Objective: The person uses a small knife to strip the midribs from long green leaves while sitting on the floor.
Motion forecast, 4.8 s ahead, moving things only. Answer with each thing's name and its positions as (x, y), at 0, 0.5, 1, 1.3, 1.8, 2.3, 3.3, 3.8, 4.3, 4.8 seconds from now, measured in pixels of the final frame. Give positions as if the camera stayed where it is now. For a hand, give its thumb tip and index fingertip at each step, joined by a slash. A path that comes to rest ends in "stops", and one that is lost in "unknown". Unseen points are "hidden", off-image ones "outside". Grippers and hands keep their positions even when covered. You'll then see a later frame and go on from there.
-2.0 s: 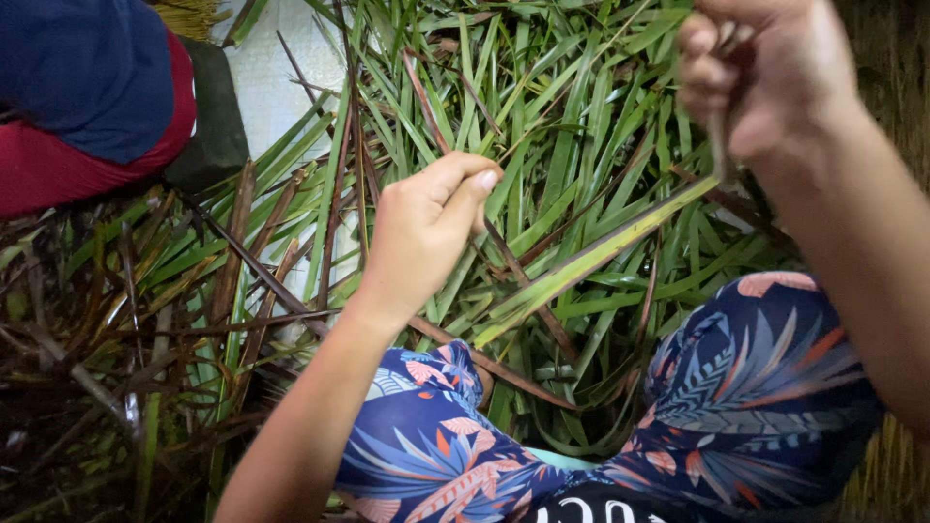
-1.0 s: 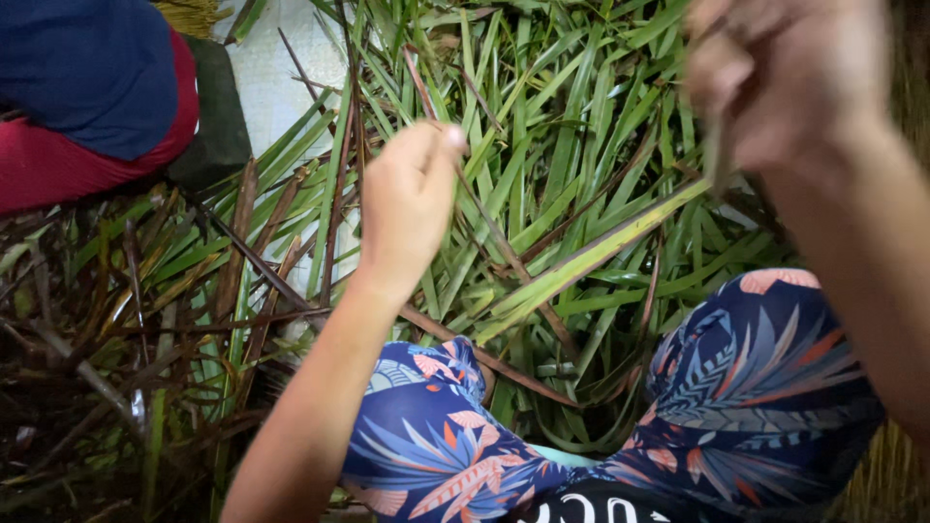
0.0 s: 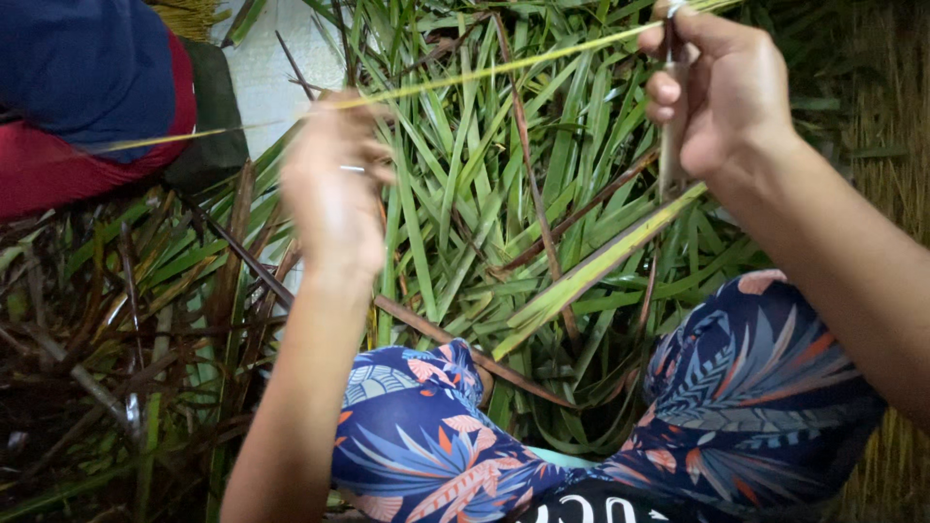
small knife: (673, 80) (561, 101) (549, 118) (554, 114) (523, 142) (519, 156) (498, 133) (553, 100) (615, 101) (573, 88)
thin yellow midrib with green leaf tip: (487, 71) (535, 125) (530, 114) (533, 102) (517, 126) (512, 124) (486, 117) (517, 118) (508, 118) (506, 107)
left hand: (338, 113)/(359, 94) (510, 150)/(531, 150) (501, 141)/(518, 134) (500, 142)/(522, 142) (498, 147)/(520, 149) (490, 156)/(506, 163) (479, 147)/(482, 166) (491, 156)/(494, 159) (492, 156)/(494, 161) (500, 147)/(499, 149)
right hand: (679, 18)/(662, 15) (560, 104)/(548, 113) (548, 120)/(525, 106) (550, 112)/(525, 97) (522, 140)/(533, 151) (520, 152)/(502, 134) (498, 142)/(505, 150) (550, 96)/(540, 96) (604, 65)/(588, 68) (556, 68)/(541, 64)

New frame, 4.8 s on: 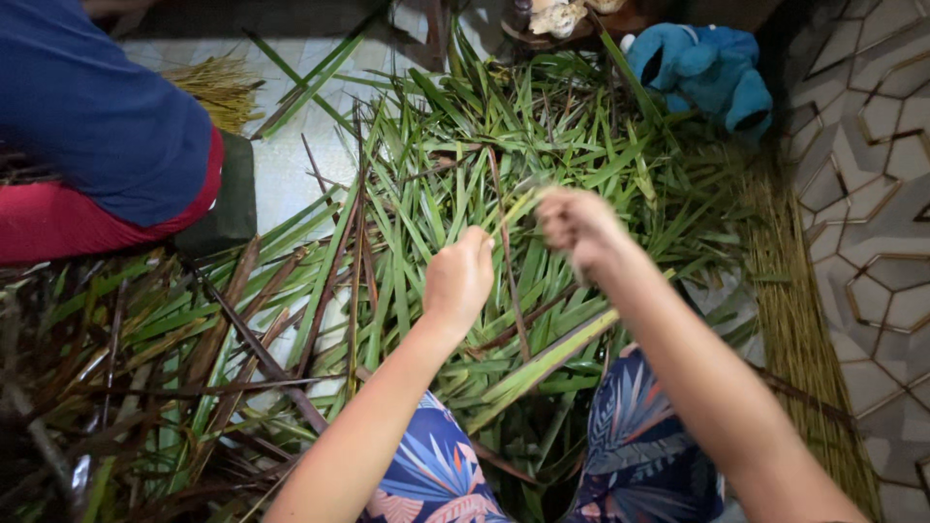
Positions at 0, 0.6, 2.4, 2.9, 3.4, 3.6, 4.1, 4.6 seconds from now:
small knife: (549, 215) (512, 229) (745, 271) (726, 249) (709, 230) (703, 224) (501, 236) (561, 200)
thin yellow midrib with green leaf tip: (501, 222) (489, 223) (657, 227) hidden hidden hidden hidden hidden
long brown and yellow leaf: hidden hidden hidden (356, 306) (363, 268) (353, 252) (442, 129) (641, 81)
left hand: (496, 249)/(494, 251) (489, 240)/(492, 244) (264, 327)/(252, 328) (343, 417)/(339, 418) (363, 373)/(362, 375) (350, 344)/(353, 342) (423, 247)/(418, 239) (537, 230)/(527, 223)
right hand: (538, 202)/(528, 197) (504, 222)/(492, 218) (720, 273)/(738, 305) unknown

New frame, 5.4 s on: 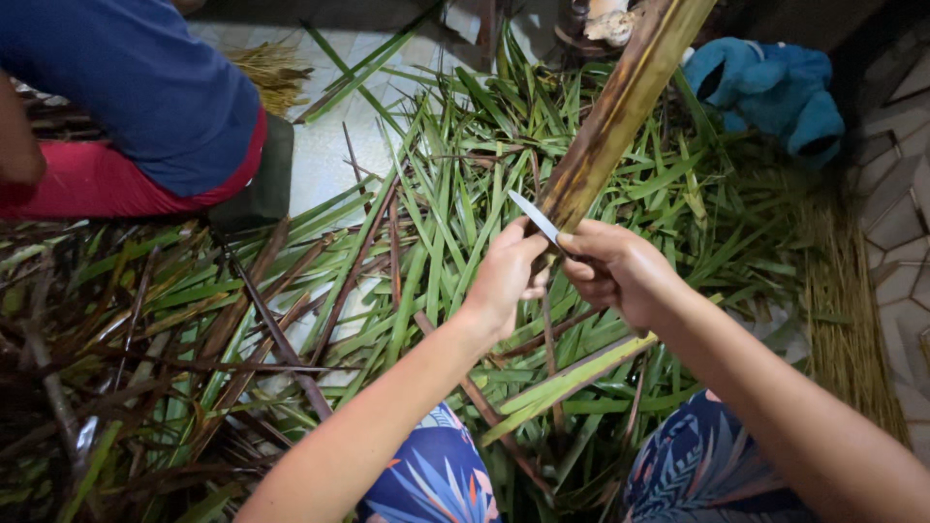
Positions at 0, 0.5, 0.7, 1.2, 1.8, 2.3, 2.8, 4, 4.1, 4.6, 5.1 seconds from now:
small knife: (557, 237) (566, 245) (623, 188) (570, 245) (561, 222) (548, 241) (549, 246) (559, 228) (586, 191) (637, 158) (561, 240)
long brown and yellow leaf: (618, 116) (588, 126) (589, 141) (613, 134) (609, 98) (590, 108) (586, 99) (589, 115) (601, 127) (618, 150) (592, 170)
left hand: (546, 240)/(558, 228) (553, 247)/(563, 256) (552, 241)/(558, 245) (551, 246)/(557, 239) (548, 240)/(548, 241) (546, 249)/(551, 249) (533, 248)/(544, 248) (529, 258)/(546, 253) (531, 259)/(549, 256) (548, 253)/(550, 264) (520, 242)/(528, 245)
right hand: (564, 239)/(555, 240) (583, 248)/(558, 239) (629, 194)/(610, 173) (581, 248)/(554, 216) (570, 225)/(555, 218) (556, 249)/(533, 233) (554, 247)/(536, 235) (574, 245)/(553, 212) (600, 212)/(578, 184) (644, 164)/(625, 150) (557, 242)/(555, 246)

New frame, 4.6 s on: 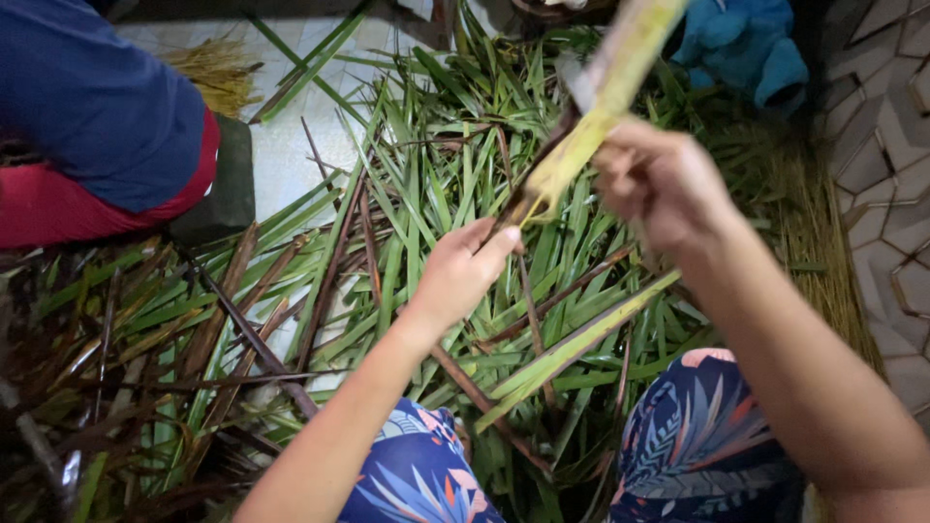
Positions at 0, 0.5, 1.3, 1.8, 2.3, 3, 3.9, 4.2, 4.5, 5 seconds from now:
small knife: (599, 131) (529, 224) (555, 207) (543, 229) (585, 196) (657, 175) (536, 212) (673, 155) (623, 170) (577, 194)
long brown and yellow leaf: (581, 123) (557, 147) (567, 164) (556, 187) (554, 179) (543, 207) (544, 183) (566, 186) (555, 185) (553, 183)
left hand: (517, 238)/(521, 250) (489, 229)/(498, 231) (521, 238)/(512, 240) (508, 246)/(505, 261) (497, 241)/(498, 257) (471, 262)/(458, 284) (500, 239)/(503, 235) (466, 265)/(472, 277) (485, 260)/(496, 271) (500, 261)/(493, 289)
right hand: (606, 137)/(586, 123) (526, 226)/(525, 230) (557, 207)/(545, 204) (546, 229)/(535, 226) (584, 183)/(572, 181) (655, 155)/(641, 152) (538, 212)/(526, 216) (674, 130)/(663, 137) (622, 161)/(619, 162) (577, 188)/(564, 167)

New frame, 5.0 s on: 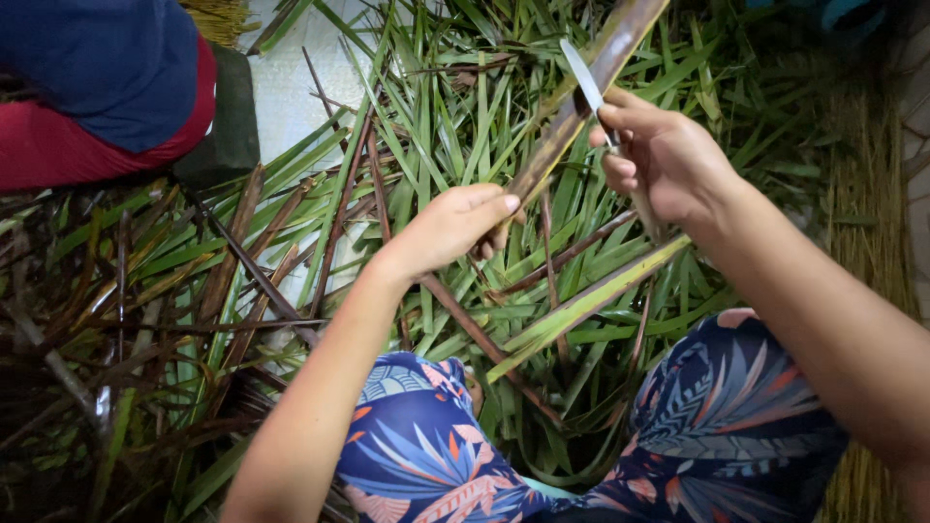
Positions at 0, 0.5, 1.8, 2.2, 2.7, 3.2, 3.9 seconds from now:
small knife: (606, 123) (542, 180) (545, 162) (633, 129) (639, 131) (581, 137) (620, 115)
long brown and yellow leaf: (578, 109) (554, 93) (576, 99) (581, 92) (581, 107) (572, 82) (568, 103)
left hand: (514, 202)/(505, 234) (515, 182)/(520, 199) (527, 163)/(538, 169) (521, 166)/(535, 179) (518, 172)/(538, 194) (523, 177)/(527, 177) (509, 164)/(517, 149)
right hand: (607, 115)/(592, 92) (542, 173)/(528, 141) (558, 166)/(522, 132) (629, 111)/(603, 76) (636, 99)/(607, 63) (584, 139)/(570, 103) (620, 112)/(592, 74)

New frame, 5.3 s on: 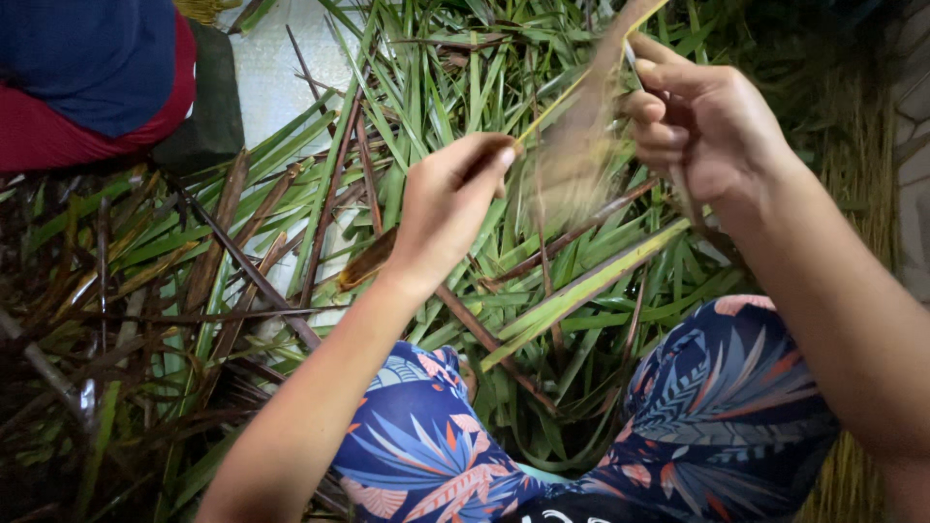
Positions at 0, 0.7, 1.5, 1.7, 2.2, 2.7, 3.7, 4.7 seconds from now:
small knife: (648, 102) (641, 99) (694, 73) (620, 86) (645, 92) (623, 91) (585, 120) (610, 111)
long brown and yellow leaf: (567, 96) (566, 81) (582, 79) (566, 95) (572, 85) (561, 99) (536, 103) (555, 103)
left hand: (507, 161)/(524, 151) (496, 153)/(504, 143) (507, 159)/(522, 145) (509, 158)/(535, 149) (498, 158)/(514, 140) (512, 151)/(532, 144) (516, 149)/(529, 157) (503, 146)/(517, 142)
right hand: (646, 78)/(622, 35) (639, 83)/(606, 48) (689, 35)/outside (621, 87)/(589, 44) (640, 83)/(626, 47) (629, 90)/(594, 44) (588, 120)/(558, 89) (603, 113)/(585, 86)

